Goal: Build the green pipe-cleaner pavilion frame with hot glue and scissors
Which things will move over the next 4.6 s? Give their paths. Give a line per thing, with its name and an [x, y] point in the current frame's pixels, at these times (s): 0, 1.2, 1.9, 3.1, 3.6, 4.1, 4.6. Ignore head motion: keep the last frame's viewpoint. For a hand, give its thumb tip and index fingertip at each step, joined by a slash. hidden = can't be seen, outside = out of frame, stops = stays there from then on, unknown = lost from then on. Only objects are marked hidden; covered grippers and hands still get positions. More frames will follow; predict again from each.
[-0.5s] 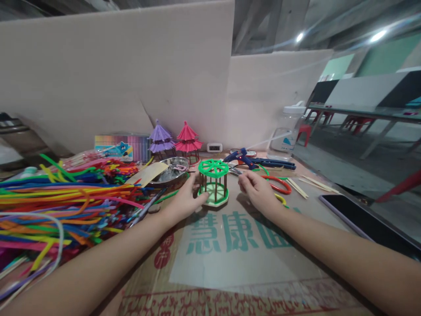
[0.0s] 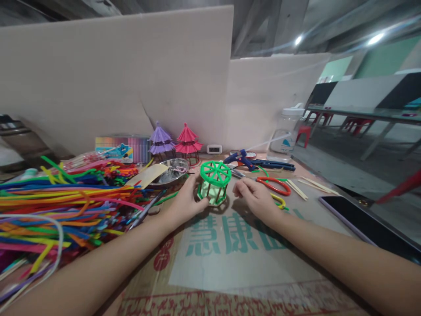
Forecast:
left hand: [209, 198]/[208, 172] [204, 189]/[199, 169] [211, 199]/[205, 170] [209, 198]/[207, 171] [209, 193]/[202, 168] [214, 202]/[208, 175] [210, 202]/[214, 178]
right hand: [236, 183]/[236, 194] [237, 179]/[236, 185] [226, 190]/[225, 191] [230, 191]/[228, 191] [239, 177]/[239, 187] [227, 192]/[233, 194] [232, 187]/[232, 187]

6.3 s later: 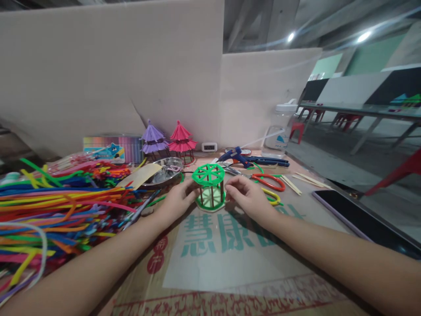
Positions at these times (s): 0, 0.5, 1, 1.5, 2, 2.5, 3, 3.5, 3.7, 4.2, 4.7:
green pipe-cleaner pavilion frame: [210, 187] [210, 189] [209, 193] [211, 195] [210, 197] [211, 194] [211, 193] [211, 194] [212, 194] [213, 187] [212, 186]
left hand: [203, 190]/[206, 181] [200, 188]/[207, 178] [201, 189]/[208, 181] [202, 194]/[207, 182] [203, 191]/[209, 186] [203, 195]/[205, 180] [205, 197]/[206, 180] [208, 200]/[209, 182] [205, 199]/[208, 183] [203, 195]/[203, 180] [204, 194]/[203, 178]
right hand: [225, 187]/[224, 190] [228, 184]/[226, 194] [221, 194]/[220, 190] [224, 190]/[227, 194] [225, 187]/[224, 194] [224, 188]/[225, 190] [226, 187]/[230, 187] [227, 188]/[233, 191] [231, 180]/[237, 187] [230, 178]/[229, 181] [232, 178]/[229, 180]

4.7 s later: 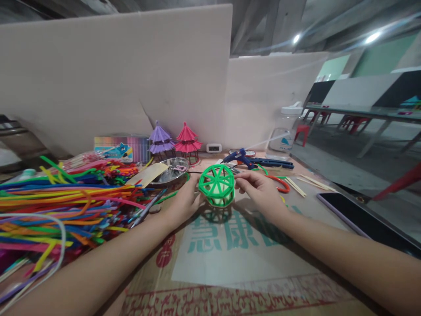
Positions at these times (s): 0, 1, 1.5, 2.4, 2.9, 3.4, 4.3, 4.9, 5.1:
green pipe-cleaner pavilion frame: [218, 185] [218, 192] [216, 195] [223, 188] [224, 189] [218, 185] [220, 188] stops
left hand: [210, 193]/[209, 178] [207, 196]/[214, 180] [214, 196]/[217, 177] [211, 199]/[215, 183] [211, 200]/[215, 185] [211, 193]/[212, 181] [211, 193]/[214, 187] [208, 187]/[212, 183] [210, 187]/[212, 184]
right hand: [238, 178]/[235, 180] [227, 196]/[233, 209] [225, 198]/[230, 207] [233, 187]/[230, 187] [236, 186]/[235, 192] [239, 176]/[237, 179] [232, 190]/[228, 191] stops

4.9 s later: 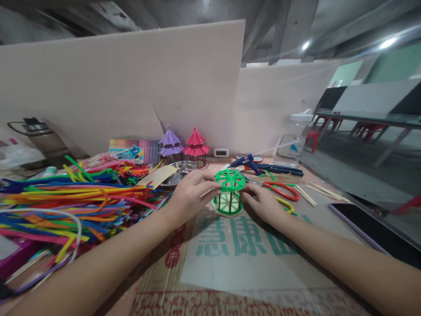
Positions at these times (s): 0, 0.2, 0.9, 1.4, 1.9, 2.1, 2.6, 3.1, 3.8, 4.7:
green pipe-cleaner pavilion frame: [229, 192] [229, 192] [231, 195] [224, 187] [220, 185] [223, 188] stops
scissors with red and yellow handles: [272, 190] [272, 190] [267, 188] [261, 187] [251, 186] [252, 185] [255, 182] [255, 177] [256, 183] [258, 185]
left hand: [218, 191]/[222, 187] [220, 191]/[221, 188] [222, 204]/[223, 195] [218, 197]/[217, 189] [216, 192]/[212, 188] [216, 194]/[213, 191] [218, 198]/[215, 194] [216, 196]/[214, 192] [218, 198]/[216, 186] [218, 197]/[219, 185]
right hand: [242, 193]/[237, 195] [241, 194]/[236, 195] [270, 192]/[264, 181] [265, 192]/[259, 184] [248, 193]/[249, 182] [251, 191]/[250, 180] [255, 187]/[251, 176] [253, 185]/[254, 175] [259, 192]/[253, 179] [253, 190]/[255, 180]

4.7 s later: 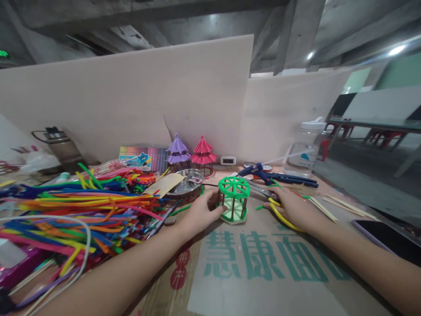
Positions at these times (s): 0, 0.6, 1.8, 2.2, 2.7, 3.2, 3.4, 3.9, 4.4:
left hand: [227, 208]/[228, 194] [223, 203]/[221, 193] [225, 207]/[222, 195] [225, 206]/[222, 194] [225, 206]/[222, 194] [227, 205]/[223, 197] [226, 203]/[219, 194] [226, 206]/[225, 198] [219, 199]/[218, 182]

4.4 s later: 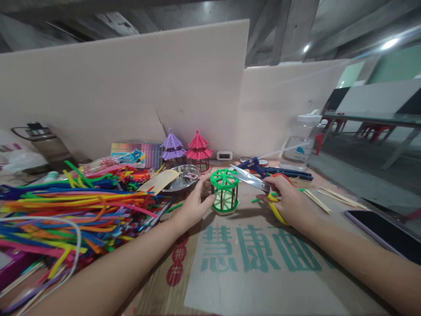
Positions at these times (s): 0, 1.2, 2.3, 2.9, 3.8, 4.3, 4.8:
green pipe-cleaner pavilion frame: [225, 191] [220, 185] [218, 184] [218, 191] [225, 195] [226, 195] [216, 183]
left hand: [215, 194]/[213, 177] [218, 200]/[213, 197] [218, 199]/[211, 197] [213, 190]/[209, 198] [218, 198]/[219, 198] [220, 202]/[219, 191] [218, 198]/[212, 196]
right hand: [260, 193]/[262, 184] [256, 197]/[254, 185] [257, 199]/[255, 190] [258, 188]/[263, 179] [257, 190]/[262, 179] [258, 190]/[262, 180] [257, 198]/[256, 183]

